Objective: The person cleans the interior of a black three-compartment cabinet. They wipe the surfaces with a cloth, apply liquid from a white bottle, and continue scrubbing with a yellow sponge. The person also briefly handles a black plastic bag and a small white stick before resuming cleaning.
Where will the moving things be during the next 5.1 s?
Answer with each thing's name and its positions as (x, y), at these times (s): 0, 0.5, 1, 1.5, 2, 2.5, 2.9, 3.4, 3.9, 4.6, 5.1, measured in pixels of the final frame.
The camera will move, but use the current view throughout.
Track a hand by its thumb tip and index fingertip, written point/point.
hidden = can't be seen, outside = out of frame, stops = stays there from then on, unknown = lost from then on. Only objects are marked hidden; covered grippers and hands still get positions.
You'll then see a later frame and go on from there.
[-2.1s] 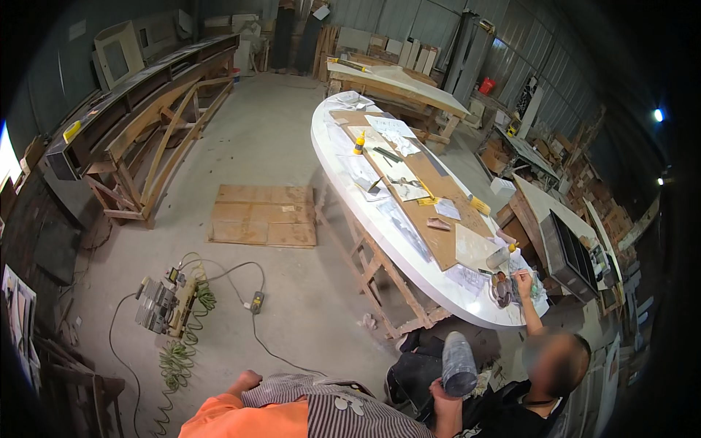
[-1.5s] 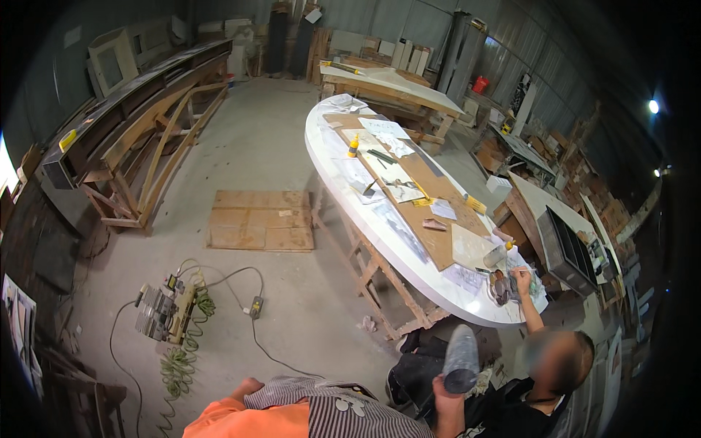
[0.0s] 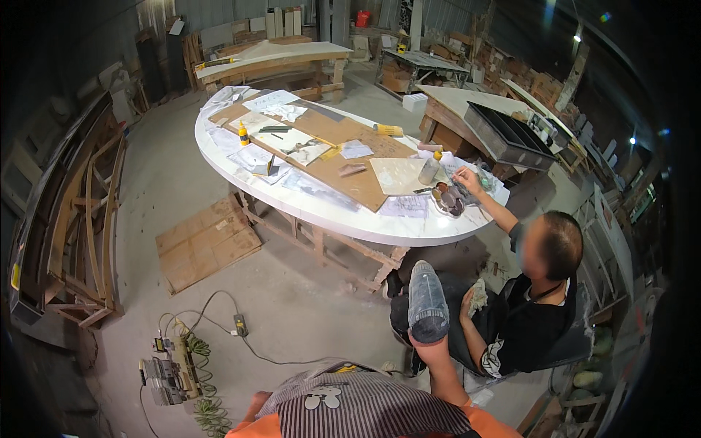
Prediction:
grey heat gun: (427, 304) (433, 306) (427, 309) (426, 306) (426, 301) (415, 308) (381, 347) (369, 353) (353, 377) outside outside
left hand: (272, 400)/(271, 397) (270, 397)/(268, 395) (269, 397)/(268, 393) (267, 396)/(266, 395) (267, 395)/(266, 394) (269, 396)/(267, 393) (271, 398)/(270, 395) (286, 411)/(283, 407) outside outside outside
right hand: (409, 332)/(413, 321) (407, 334)/(408, 320) (401, 337)/(411, 320) (399, 335)/(406, 320) (429, 321)/(424, 309) (400, 335)/(405, 320) (375, 370)/(374, 361) (379, 373)/(373, 364) (377, 389)/(367, 380) outside outside

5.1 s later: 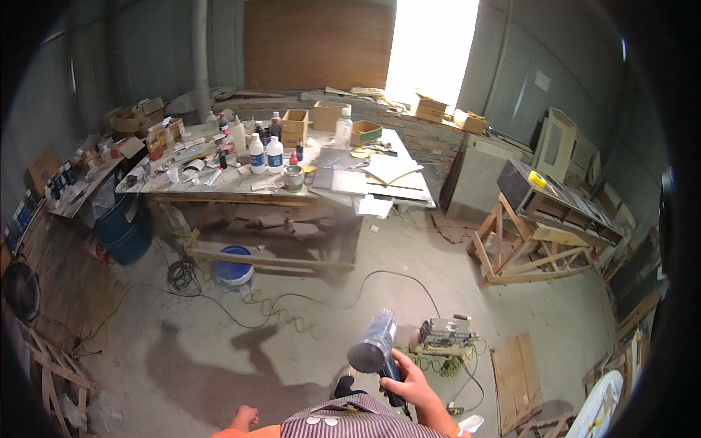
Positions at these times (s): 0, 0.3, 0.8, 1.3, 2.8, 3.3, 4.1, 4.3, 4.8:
grey heat gun: (375, 345) (372, 239) (370, 166) (371, 168) hidden hidden hidden hidden hidden
left hand: (255, 411)/(256, 417) (263, 392)/(266, 397) (259, 339)/(263, 344) (247, 323)/(249, 329) outside unknown
right hand: (380, 382)/(389, 350) (372, 273)/(384, 250) (363, 179)/(377, 172) (374, 246)/(375, 244) outside unknown

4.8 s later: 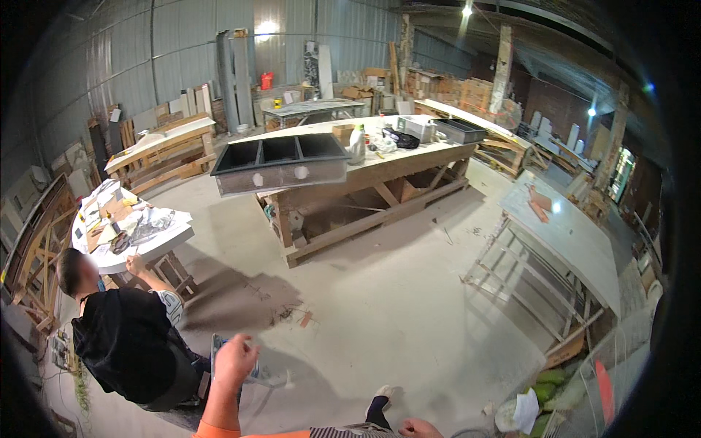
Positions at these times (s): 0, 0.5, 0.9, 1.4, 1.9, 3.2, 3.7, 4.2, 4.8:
black chair: (225, 367) (345, 198) stops
small thin metal blade: hidden hidden hidden hidden hidden hidden (418, 159) (420, 150) (423, 138)
left hand: (256, 349)/(248, 340) (343, 341)/(331, 335) (338, 280)/(328, 278) (339, 251)/(332, 252) (373, 208)/(368, 211) (416, 162)/(414, 165) (416, 165)/(416, 167) (419, 161)/(417, 165) (423, 139)/(421, 140)
right hand: (397, 425)/(400, 417) (410, 345)/(406, 340) (401, 289)/(399, 289) (392, 256)/(392, 259) (407, 214)/(406, 217) (437, 166)/(435, 167) (423, 161)/(423, 160) (423, 158)/(423, 160) (428, 138)/(428, 139)

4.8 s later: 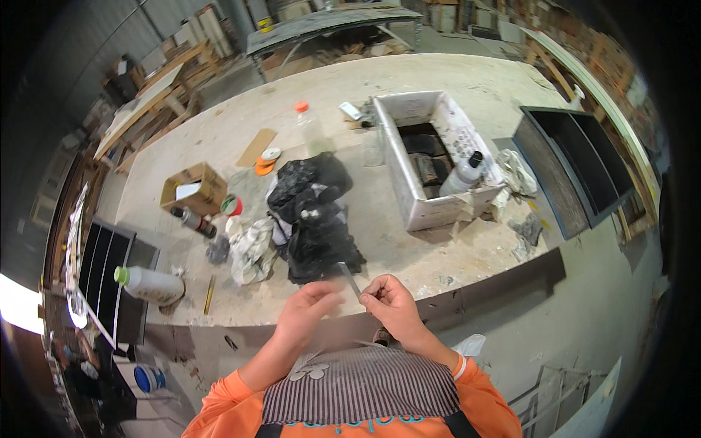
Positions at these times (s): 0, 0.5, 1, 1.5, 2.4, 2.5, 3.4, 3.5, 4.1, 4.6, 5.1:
small thin metal blade: (350, 280) (296, 329) (237, 333) (282, 280) (309, 281) (309, 282) hidden hidden (205, 385) (175, 404) (109, 359)
black cloth with white stripes: (313, 217) (313, 217) (313, 217) (305, 220) (308, 220) (308, 221) (309, 220) (294, 224) stops
left hand: (334, 295)/(337, 290) (301, 332)/(300, 337) (241, 342)/(247, 340) (280, 294)/(284, 298) (306, 283)/(308, 286) (305, 284)/(308, 287) (258, 322)/(261, 329) (244, 327)/(247, 336) (203, 388)/(210, 390) (176, 409)/(178, 406) (141, 405)/(146, 410)
right hand: (362, 296)/(368, 292) (308, 341)/(315, 334) (296, 292)/(299, 284) (319, 268)/(319, 265) (304, 259)/(315, 265) (304, 260)/(314, 265) (320, 248)/(323, 229) (315, 241)/(314, 218) (201, 383)/(194, 382) (169, 400)/(167, 399) (106, 356)/(108, 354)

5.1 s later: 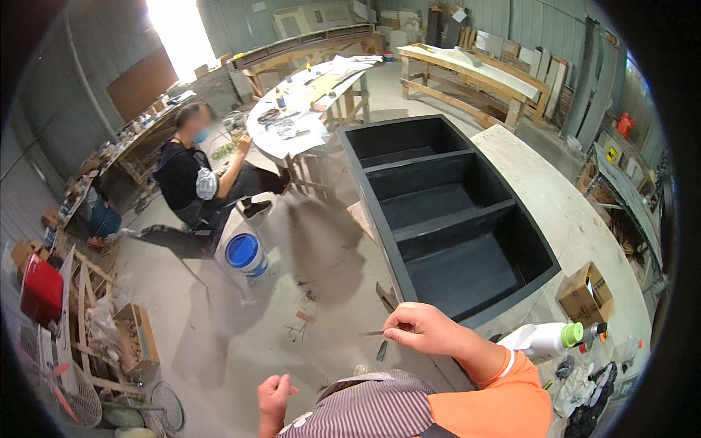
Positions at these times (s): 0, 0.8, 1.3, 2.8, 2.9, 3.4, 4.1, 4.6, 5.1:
small thin metal blade: (373, 333) (397, 197) (426, 182) (427, 181) (429, 181) (419, 183) (435, 199) (416, 184) (427, 173)
left hand: (288, 376)/(289, 390) (331, 176)/(324, 183) (408, 166)/(409, 167) (425, 175)/(425, 177) (426, 175)/(426, 177) (417, 177)/(416, 179) (404, 174)/(415, 179) (408, 182)/(418, 177) (425, 167)/(422, 168)
right hand: (389, 336)/(390, 334) (402, 199)/(403, 206) (427, 185)/(427, 191) (427, 183)/(428, 189) (428, 183)/(429, 189) (420, 185)/(421, 190) (433, 202)/(436, 208) (429, 184)/(424, 184) (424, 192)/(432, 194)

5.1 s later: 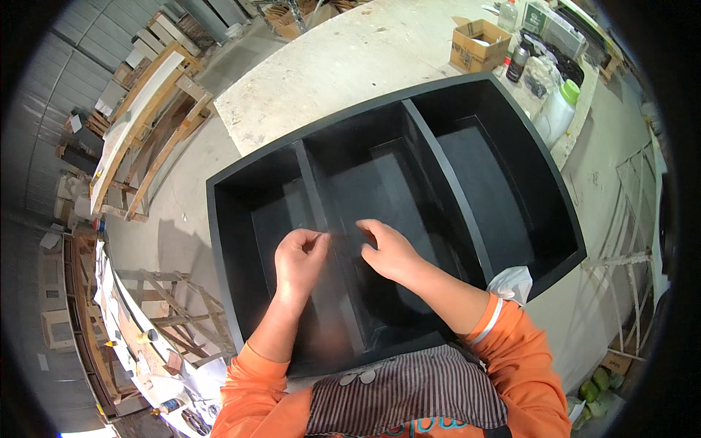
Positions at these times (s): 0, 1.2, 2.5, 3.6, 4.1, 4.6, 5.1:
small thin metal blade: (334, 234) (333, 248) (380, 348) (353, 283) (357, 290) (364, 312) (358, 283)
left hand: (326, 238)/(321, 241) (328, 244)/(319, 250) (362, 326)/(370, 338) (344, 284)/(345, 286) (349, 295)/(349, 298) (354, 314)/(355, 315) (358, 307)/(350, 298)
right hand: (364, 243)/(360, 228) (338, 251)/(340, 250) (376, 344)/(365, 338) (362, 279)/(368, 275) (365, 286)/(371, 283) (370, 307)/(377, 302) (372, 281)/(375, 277)

